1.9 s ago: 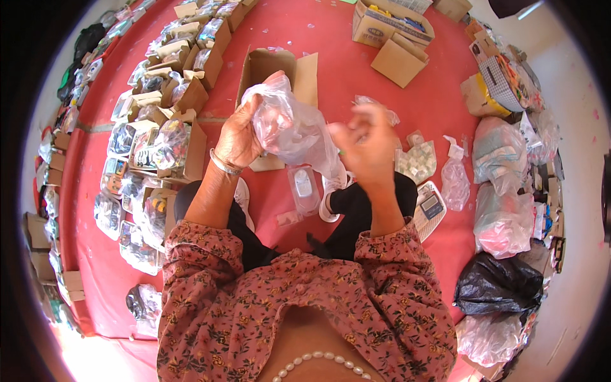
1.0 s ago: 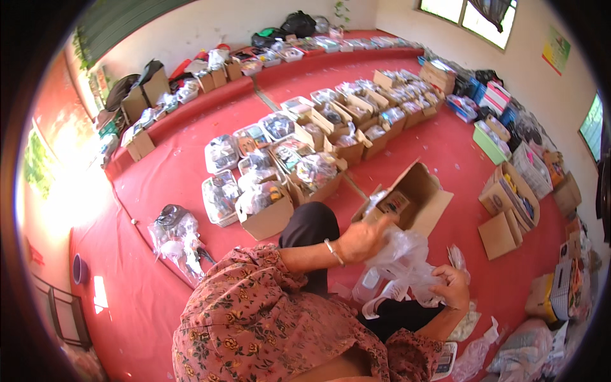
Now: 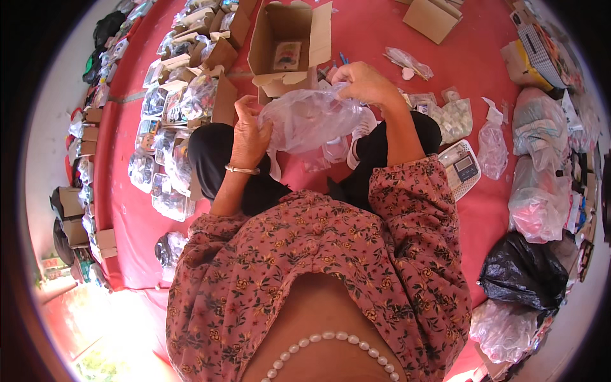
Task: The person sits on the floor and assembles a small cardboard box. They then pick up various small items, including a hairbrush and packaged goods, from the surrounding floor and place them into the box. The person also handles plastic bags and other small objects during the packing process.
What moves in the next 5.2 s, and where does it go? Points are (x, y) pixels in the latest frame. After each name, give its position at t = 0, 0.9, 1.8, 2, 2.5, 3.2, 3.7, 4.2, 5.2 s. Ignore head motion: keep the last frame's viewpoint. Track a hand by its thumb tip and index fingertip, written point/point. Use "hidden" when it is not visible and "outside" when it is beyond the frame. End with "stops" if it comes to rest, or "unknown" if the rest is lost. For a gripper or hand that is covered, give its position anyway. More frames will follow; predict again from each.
translucent plastic bag: (309, 119) (304, 136) (333, 147) (315, 143) (318, 125) (331, 117) (313, 143) (326, 157) (352, 109)
left hand: (268, 119)/(256, 98) (271, 118)/(287, 90) (296, 145)/(295, 147) (278, 142)/(277, 141) (280, 145)/(281, 146) (289, 126)/(296, 122) (290, 136)/(298, 133) (310, 127)/(312, 125) (330, 106)/(342, 96)
right hand: (342, 95)/(338, 85) (284, 132)/(279, 127) (317, 129)/(312, 122) (309, 126)/(303, 118) (319, 127)/(313, 118) (329, 130)/(321, 117) (326, 127)/(314, 116) (342, 133)/(344, 128) (374, 115)/(375, 111)

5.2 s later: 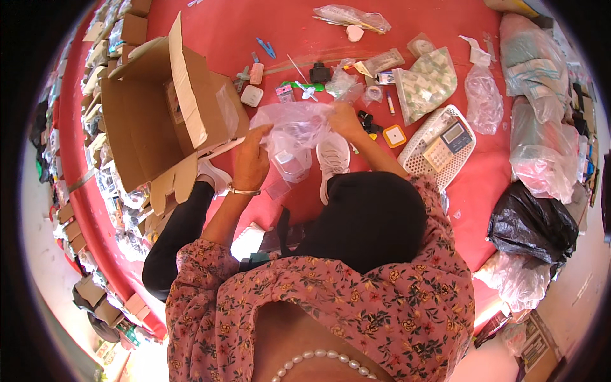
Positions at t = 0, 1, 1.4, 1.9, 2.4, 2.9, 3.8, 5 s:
translucent plastic bag: (292, 129) (305, 157) (296, 160) (301, 151) (286, 141) (282, 144) (275, 144) (307, 117)
small clear packet with pink header: (285, 94) (285, 94) (288, 97) (299, 92) (277, 136) hidden hidden hidden
left hand: (260, 149)/(270, 129) (281, 187)/(286, 183) (274, 190)/(278, 184) (272, 172)/(276, 157) (262, 165)/(255, 131) (253, 164)/(242, 132) (250, 155)/(249, 153) (270, 128)/(265, 124)
right hand: (326, 117)/(326, 107) (303, 93)/(312, 91) (294, 105)/(299, 99) (300, 93)/(299, 96) (291, 145)/(290, 143) (289, 147)/(285, 146) (280, 145)/(278, 141) (341, 106)/(333, 103)

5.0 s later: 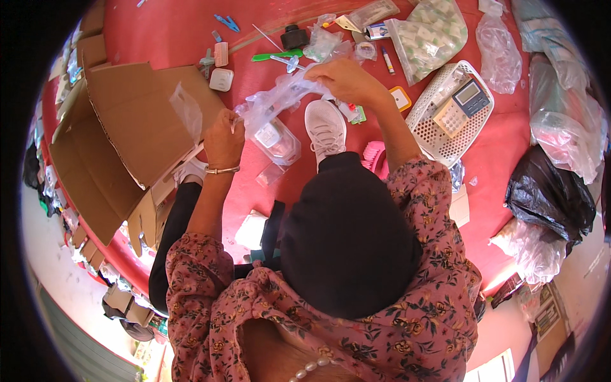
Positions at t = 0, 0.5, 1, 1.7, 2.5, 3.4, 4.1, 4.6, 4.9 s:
translucent plastic bag: (279, 98) (282, 102) (283, 105) (277, 101) (266, 99) (293, 104) (283, 107) (287, 105) (276, 106)
bunch of red clips: (344, 95) (344, 95) (360, 84) (269, 125) hidden (302, 88) (300, 89) (296, 87) hidden
bunch of black clips: (358, 91) (358, 91) (358, 91) (358, 91) (358, 91) (351, 91) (326, 94) (270, 122) (276, 113)
left hand: (240, 120)/(233, 117) (234, 113)/(238, 116) (244, 124)/(243, 125) (245, 107)/(255, 106) (226, 110)/(234, 106) (252, 124)/(256, 114) (253, 126)/(256, 113) (247, 133)/(238, 106) (241, 133)/(232, 108)
right hand: (317, 78)/(307, 75) (344, 104)/(354, 102) (369, 89)/(366, 89) (280, 126)/(270, 124) (302, 106)/(309, 103) (358, 91)/(358, 78) (325, 96)/(319, 87) (280, 119)/(276, 113) (280, 108)/(276, 103)

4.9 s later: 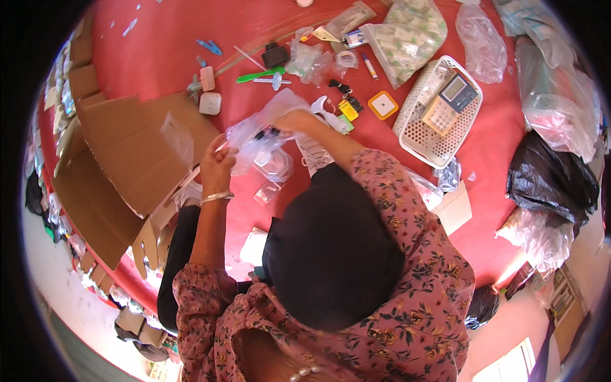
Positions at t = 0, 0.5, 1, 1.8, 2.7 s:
translucent plastic bag: (264, 127) (257, 135) (266, 135) (274, 135) (259, 134)
bunch of black clips: (264, 134) (265, 132) (283, 134) (282, 131) hidden
left hand: (233, 158)/(222, 134) (222, 145)/(218, 161) (237, 150)/(237, 147) (231, 152)/(232, 153) (220, 148)/(226, 140)
right hand: (269, 128)/(266, 123) (284, 138)/(286, 135) (298, 156)/(299, 155) (350, 90)/(352, 86) (259, 139)/(252, 131)

